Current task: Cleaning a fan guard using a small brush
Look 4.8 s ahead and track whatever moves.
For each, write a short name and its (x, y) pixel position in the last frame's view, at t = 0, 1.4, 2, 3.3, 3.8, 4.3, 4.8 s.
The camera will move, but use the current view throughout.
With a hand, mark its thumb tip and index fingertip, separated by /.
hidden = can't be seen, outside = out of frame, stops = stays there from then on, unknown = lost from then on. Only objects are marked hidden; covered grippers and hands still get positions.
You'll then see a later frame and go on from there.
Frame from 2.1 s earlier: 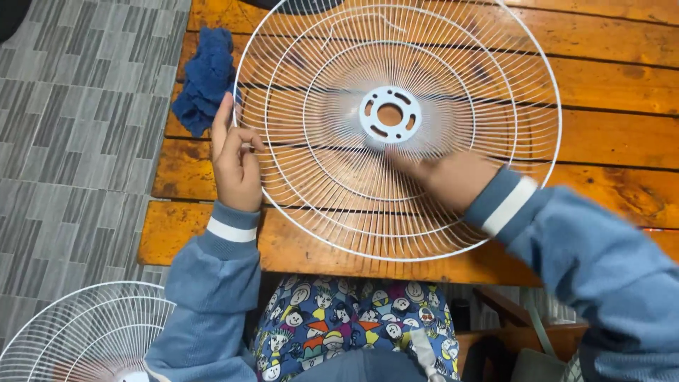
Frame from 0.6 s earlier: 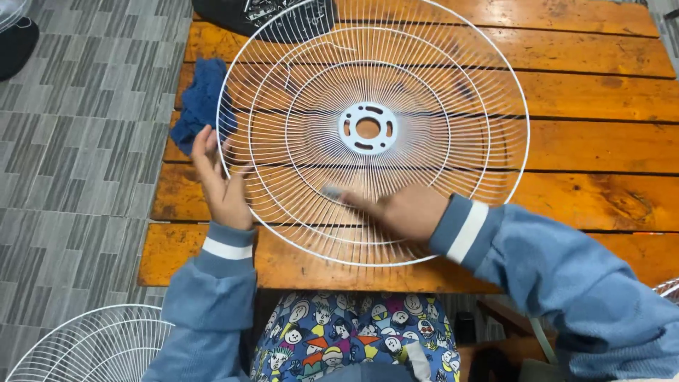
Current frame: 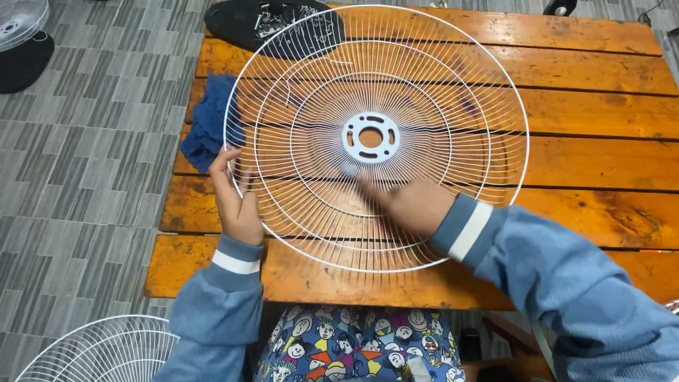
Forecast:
white wire fan guard: (370, 138) (372, 135) (372, 132) (372, 141) (376, 145) (384, 144) (378, 147)
small gray toothbrush: (356, 176) (357, 161) (332, 194) (354, 165) (354, 169) (364, 159) (340, 203)
left hand: (252, 200)/(239, 151) (251, 183)/(220, 145) (244, 173)/(210, 145) (249, 175)/(229, 164) (254, 174)/(224, 154) (248, 172)/(240, 174) (247, 190)/(234, 161)
right hand: (391, 203)/(356, 179) (392, 184)/(360, 163) (375, 210)/(346, 194) (390, 193)/(363, 172) (393, 193)/(358, 169) (398, 190)/(374, 178) (382, 214)/(343, 193)

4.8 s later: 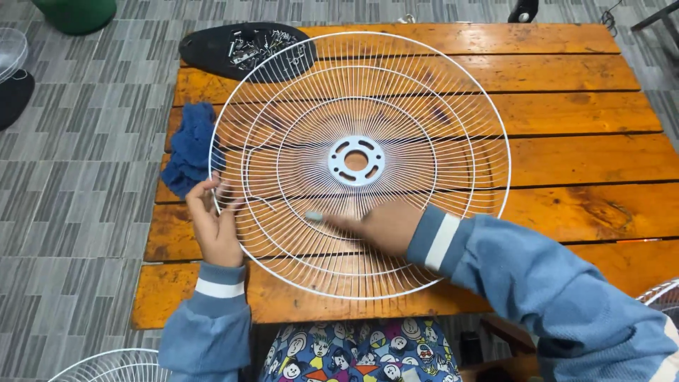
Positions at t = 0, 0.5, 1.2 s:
left hand: (229, 212)/(214, 185) (236, 210)/(210, 176) (237, 199)/(221, 167)
right hand: (365, 227)/(325, 209) (367, 226)/(348, 219) (362, 234)/(336, 217)

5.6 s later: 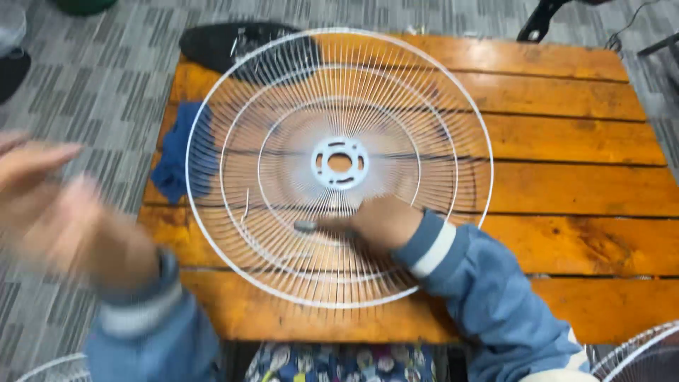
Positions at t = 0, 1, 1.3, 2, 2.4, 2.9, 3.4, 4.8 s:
white wire fan guard: (339, 163) (346, 149) stops
small gray toothbrush: (315, 226) (329, 216) (330, 224) (339, 192) (336, 181) (344, 182) (339, 192) (319, 216)
left hand: (72, 187)/(66, 168) (200, 150)/(210, 130) (203, 145)/(200, 113) (203, 139)/(194, 111) (202, 136)/(191, 113) (203, 132)/(193, 110) (202, 133)/(192, 109) (196, 132)/(189, 109)
right hand: (360, 219)/(327, 211) (368, 222)/(340, 213) (372, 224)/(343, 215) (382, 206)/(347, 193) (382, 201)/(343, 185) (387, 200)/(352, 183) (385, 193)/(351, 186) (370, 212)/(330, 205)

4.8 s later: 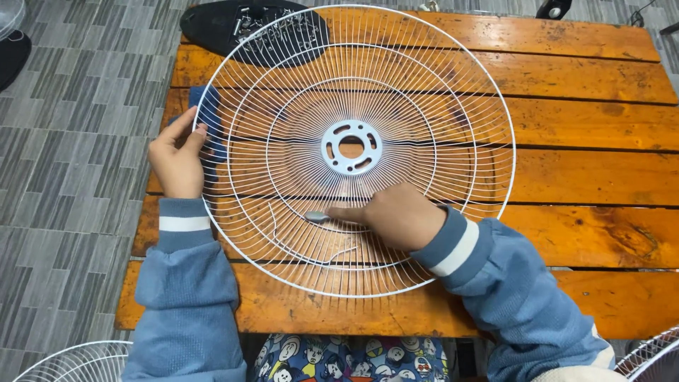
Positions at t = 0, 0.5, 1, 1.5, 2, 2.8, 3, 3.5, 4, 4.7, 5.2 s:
small gray toothbrush: (326, 216) (345, 183) (352, 174) (342, 191) (326, 217) (339, 194) (328, 214) (329, 213) (326, 217) (326, 212) (317, 223)
left hand: (201, 131)/(193, 109) (204, 133)/(197, 110) (201, 133)/(194, 110) (201, 134)/(193, 109) (202, 133)/(195, 109) (203, 135)/(194, 109) (203, 136)/(194, 110) (203, 135)/(195, 110) (207, 138)/(199, 113) (204, 146)/(195, 118) (207, 137)/(193, 120)
right hand: (377, 212)/(336, 206) (393, 200)/(375, 197) (395, 187)/(361, 178) (385, 198)/(353, 195) (377, 215)/(348, 212) (386, 207)/(354, 200) (376, 216)/(340, 207) (378, 215)/(343, 207) (373, 220)/(336, 210) (373, 218)/(340, 206) (365, 233)/(330, 218)

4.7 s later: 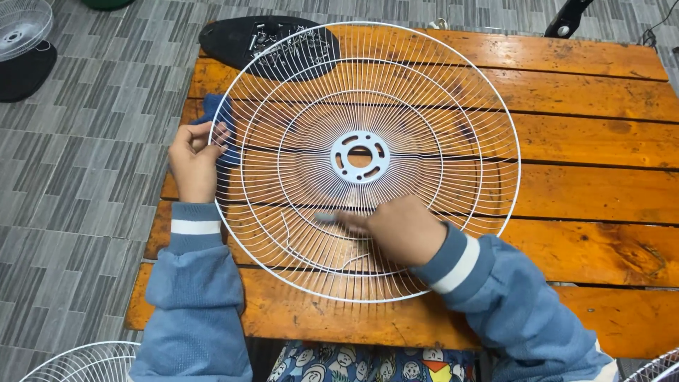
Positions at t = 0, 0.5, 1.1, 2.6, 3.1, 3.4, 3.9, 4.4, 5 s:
small gray toothbrush: (334, 219) (326, 230) (344, 203) (332, 234) (364, 183) (338, 233) (340, 227) (345, 214) (361, 185)
left hand: (218, 152)/(210, 126) (221, 144)/(208, 128) (213, 142)/(213, 120) (218, 147)/(200, 116) (222, 141)/(213, 124) (219, 144)/(214, 123) (223, 153)/(216, 135) (219, 142)/(211, 122) (220, 144)/(217, 126)
right hand: (381, 226)/(348, 213) (372, 240)/(338, 225) (387, 217)/(372, 213) (374, 246)/(351, 238) (399, 207)/(370, 191) (381, 238)/(358, 234) (383, 235)/(354, 225) (385, 235)/(378, 240) (395, 213)/(377, 205)

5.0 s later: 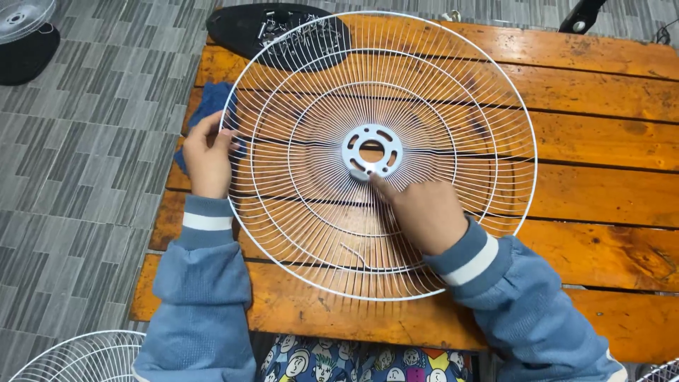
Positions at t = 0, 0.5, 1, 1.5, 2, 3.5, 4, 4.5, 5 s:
small gray toothbrush: (369, 177) (368, 180) (369, 178) (372, 178) (381, 178) (385, 172) (368, 224) (366, 214) (381, 173)
left hand: (226, 132)/(223, 113) (221, 125)/(222, 122) (220, 124)/(215, 130) (223, 135)/(212, 108) (228, 129)/(222, 109) stops
right hand: (402, 206)/(384, 198) (399, 210)/(383, 204) (401, 204)/(380, 190) (401, 207)/(388, 198) (414, 200)/(401, 197) (418, 198)/(412, 207) (410, 214)/(406, 225) (405, 216)/(405, 227) (413, 199)/(410, 205)

